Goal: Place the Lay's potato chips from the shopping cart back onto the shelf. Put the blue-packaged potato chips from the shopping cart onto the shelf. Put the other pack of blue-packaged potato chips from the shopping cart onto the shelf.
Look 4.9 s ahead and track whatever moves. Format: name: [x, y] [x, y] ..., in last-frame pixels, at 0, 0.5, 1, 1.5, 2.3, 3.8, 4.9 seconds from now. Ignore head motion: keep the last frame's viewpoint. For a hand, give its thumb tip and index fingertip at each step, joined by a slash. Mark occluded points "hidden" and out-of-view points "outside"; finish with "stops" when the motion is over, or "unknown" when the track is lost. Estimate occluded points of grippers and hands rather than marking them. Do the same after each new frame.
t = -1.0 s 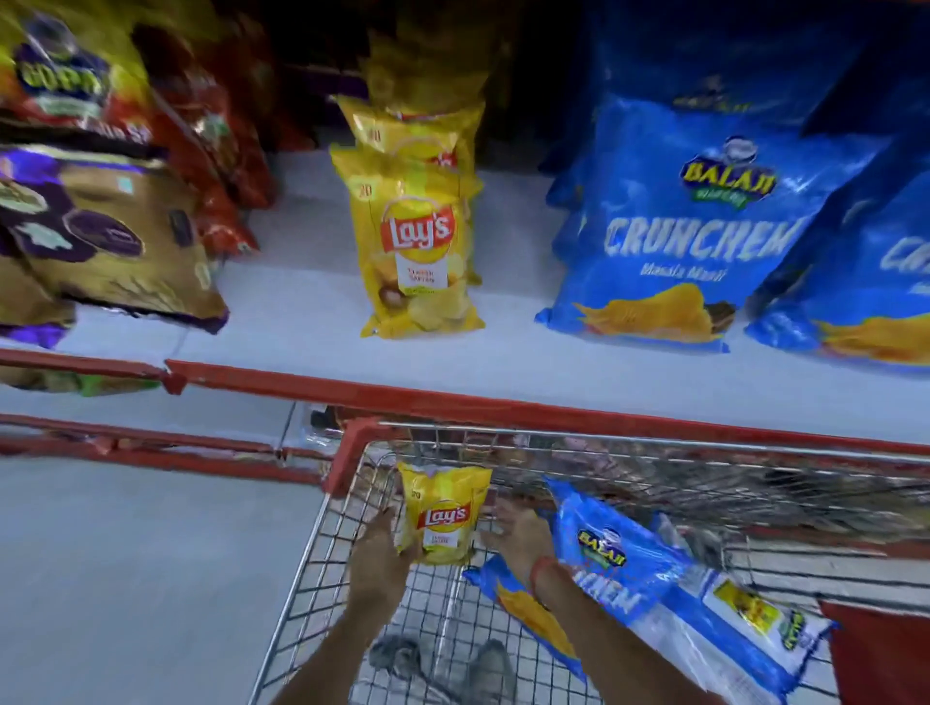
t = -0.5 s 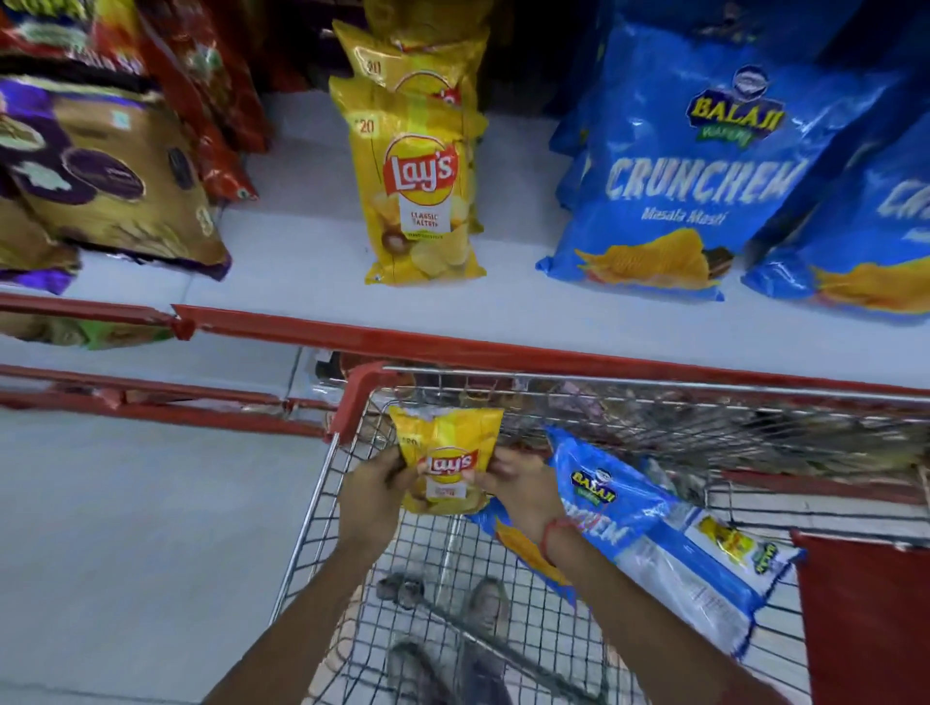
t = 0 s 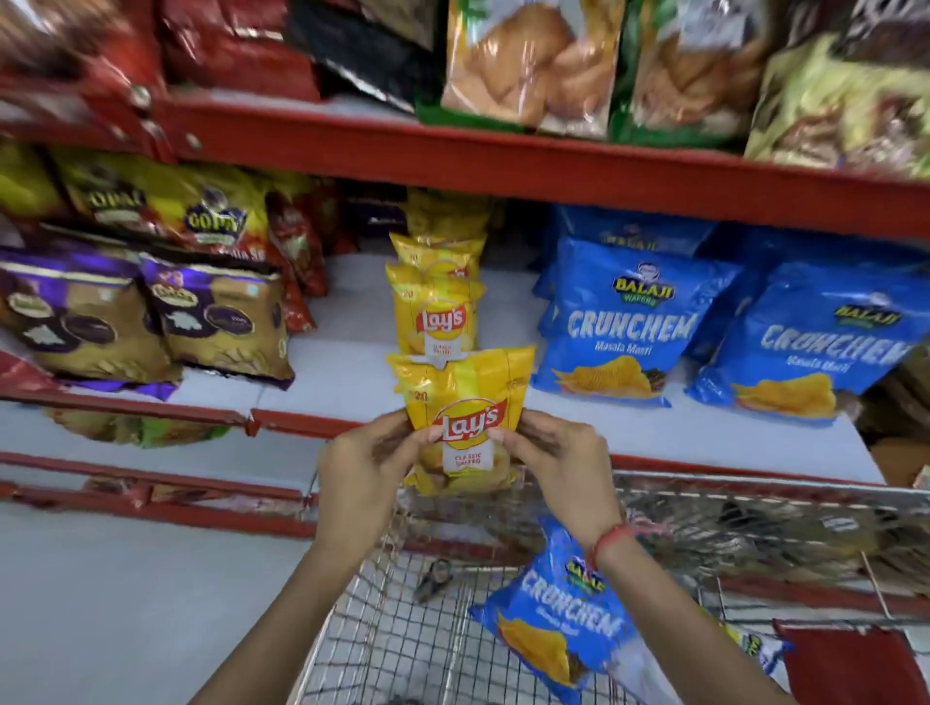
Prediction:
yellow Lay's chips bag: [464, 422] [456, 355] [463, 359] stops
blue Balaji Crunchem chips bag: [559, 611] [559, 611] [559, 611] [576, 603] [685, 559] [684, 384] [684, 384]
blue Balaji Crunchem chips bag: [734, 657] [734, 657] [734, 657] [734, 657] [734, 657] [734, 657] [657, 573]
left hand: [437, 430]/[438, 410] [446, 354]/[433, 362] [475, 432]/[456, 418] [552, 589]/[522, 556] [656, 563]/[631, 540] [685, 555]/[662, 521] [625, 626]/[627, 612]
right hand: [493, 434]/[487, 422] [489, 358]/[480, 351] [577, 443]/[574, 446] [631, 626]/[636, 622] [729, 563]/[731, 543] [772, 602]/[782, 608] [696, 590]/[700, 581]

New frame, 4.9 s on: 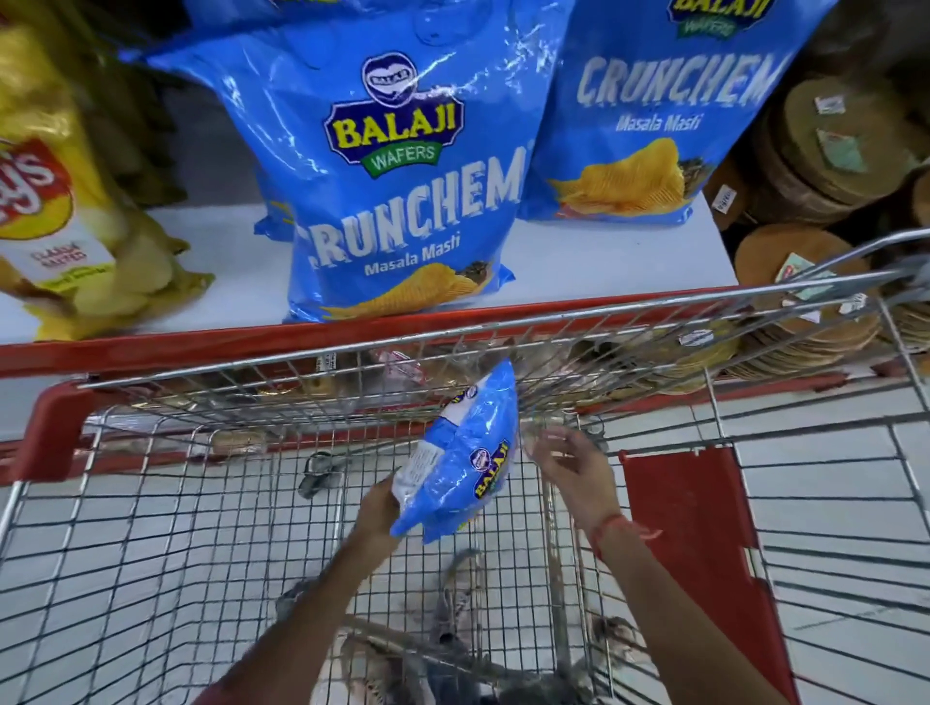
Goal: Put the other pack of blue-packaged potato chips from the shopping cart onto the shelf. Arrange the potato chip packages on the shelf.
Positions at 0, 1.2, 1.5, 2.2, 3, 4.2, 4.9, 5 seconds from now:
blue Balaji Crunchem chips bag: [392, 174] [392, 174] [392, 174] [392, 174] [392, 174] [391, 169] [337, 185] [335, 181]
blue Balaji Crunchem chips bag: [459, 456] outside [891, 67] [717, 130] [715, 141] stops
left hand: [438, 516]/[434, 504] [772, 153]/[731, 48] [708, 145]/[673, 42] [642, 217]/[596, 115] [47, 340]/[1, 307] [345, 276]/[259, 180] [290, 242]/[267, 200] [277, 230]/[193, 192]
right hand: [526, 454]/[535, 440] outside [850, 128]/[896, 86] [731, 175]/[758, 128] [78, 301]/[143, 239] [503, 193]/[525, 169] [414, 238]/[410, 194] [471, 220]/[484, 173]

